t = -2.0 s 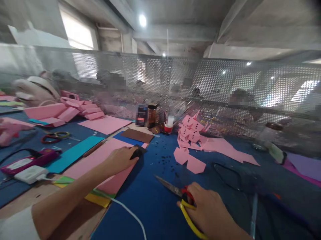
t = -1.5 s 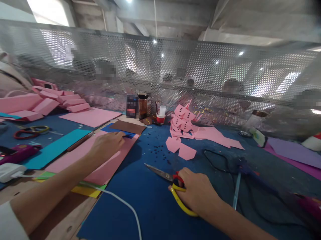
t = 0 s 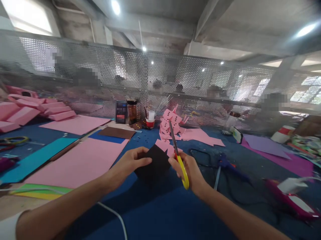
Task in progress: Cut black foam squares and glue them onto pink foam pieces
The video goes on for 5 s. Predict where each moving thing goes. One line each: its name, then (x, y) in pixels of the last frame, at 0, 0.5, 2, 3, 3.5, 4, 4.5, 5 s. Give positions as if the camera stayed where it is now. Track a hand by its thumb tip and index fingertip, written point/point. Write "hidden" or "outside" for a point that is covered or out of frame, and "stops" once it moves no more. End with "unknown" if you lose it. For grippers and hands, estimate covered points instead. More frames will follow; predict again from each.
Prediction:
scissors with yellow and red handles: (178, 155) (170, 163) (173, 159) (171, 163) (170, 164) stops
black foam sheet: (153, 165) (147, 174) (132, 150) (131, 150) (134, 156) stops
left hand: (153, 160)/(153, 158) (151, 162)/(152, 163) (136, 142)/(138, 141) (135, 141)/(138, 141) (140, 147)/(141, 148) (141, 149)/(143, 150) stops
right hand: (167, 159)/(170, 162) (165, 167)/(169, 169) (169, 165)/(179, 164) (167, 167)/(178, 168) (165, 172)/(177, 171) stops

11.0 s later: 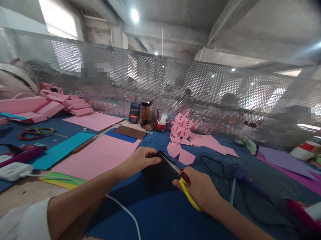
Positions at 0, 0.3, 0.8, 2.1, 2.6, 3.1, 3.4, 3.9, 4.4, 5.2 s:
scissors with yellow and red handles: (180, 173) (180, 173) (180, 174) (186, 165) (185, 165) (184, 163) (184, 164) (188, 164) (185, 170) (183, 173)
black foam sheet: (159, 171) (159, 171) (159, 172) (119, 148) stops
thin black foam strip: hidden hidden hidden hidden hidden (171, 172) (176, 172) (164, 162) (161, 159) (160, 161)
left hand: (162, 159)/(159, 162) (162, 160)/(159, 163) (162, 160)/(160, 163) (163, 169)/(167, 167) (163, 169)/(162, 172) (170, 173)/(167, 175) (176, 175)/(175, 174) (167, 160)/(166, 158) (165, 157)/(164, 157) (166, 160)/(165, 160)
right hand: (175, 181)/(186, 180) (174, 181)/(186, 183) (174, 181)/(184, 181) (179, 170)/(190, 174) (178, 170)/(190, 175) (178, 169)/(180, 173) (179, 170)/(181, 174) (182, 172)/(192, 171) (182, 175)/(192, 177) (179, 180)/(190, 179)

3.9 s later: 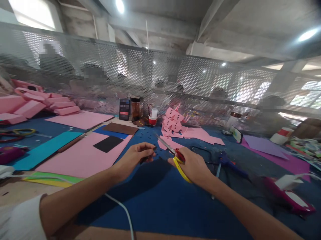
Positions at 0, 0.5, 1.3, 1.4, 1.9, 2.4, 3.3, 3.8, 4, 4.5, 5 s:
scissors with yellow and red handles: (176, 153) (174, 159) (172, 162) stops
right hand: (170, 160)/(180, 160) (171, 164)/(180, 165) (168, 168)/(178, 167) (168, 168)/(178, 167) (169, 166)/(178, 167) (168, 168)/(177, 165) (168, 168)/(178, 167) (169, 168)/(179, 168) (169, 168)/(179, 169) (169, 168)/(179, 169) (167, 169)/(177, 164)

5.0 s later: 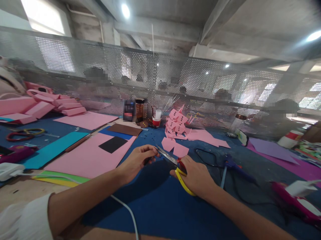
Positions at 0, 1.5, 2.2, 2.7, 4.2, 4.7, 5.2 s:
right hand: (172, 171)/(182, 166) (172, 172)/(183, 170) (173, 171)/(184, 172) (173, 169)/(183, 171) (171, 172)/(182, 173) stops

